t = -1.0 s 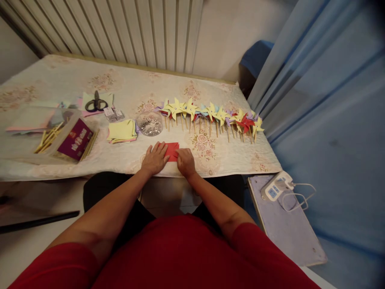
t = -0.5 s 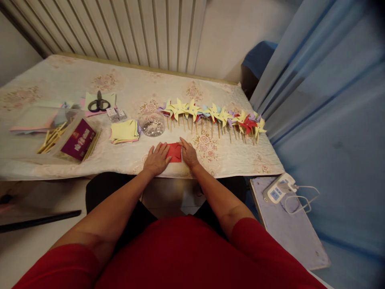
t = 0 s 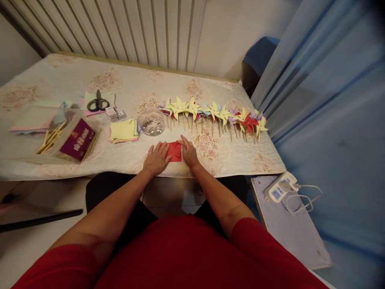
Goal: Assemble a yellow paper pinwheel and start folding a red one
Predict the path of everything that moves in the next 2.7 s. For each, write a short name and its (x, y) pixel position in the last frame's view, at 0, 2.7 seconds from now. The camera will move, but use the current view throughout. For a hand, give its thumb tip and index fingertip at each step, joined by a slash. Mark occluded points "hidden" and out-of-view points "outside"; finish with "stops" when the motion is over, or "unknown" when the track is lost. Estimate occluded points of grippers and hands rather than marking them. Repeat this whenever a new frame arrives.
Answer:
right hand: (184, 146)/(179, 135) (201, 169)/(186, 162)

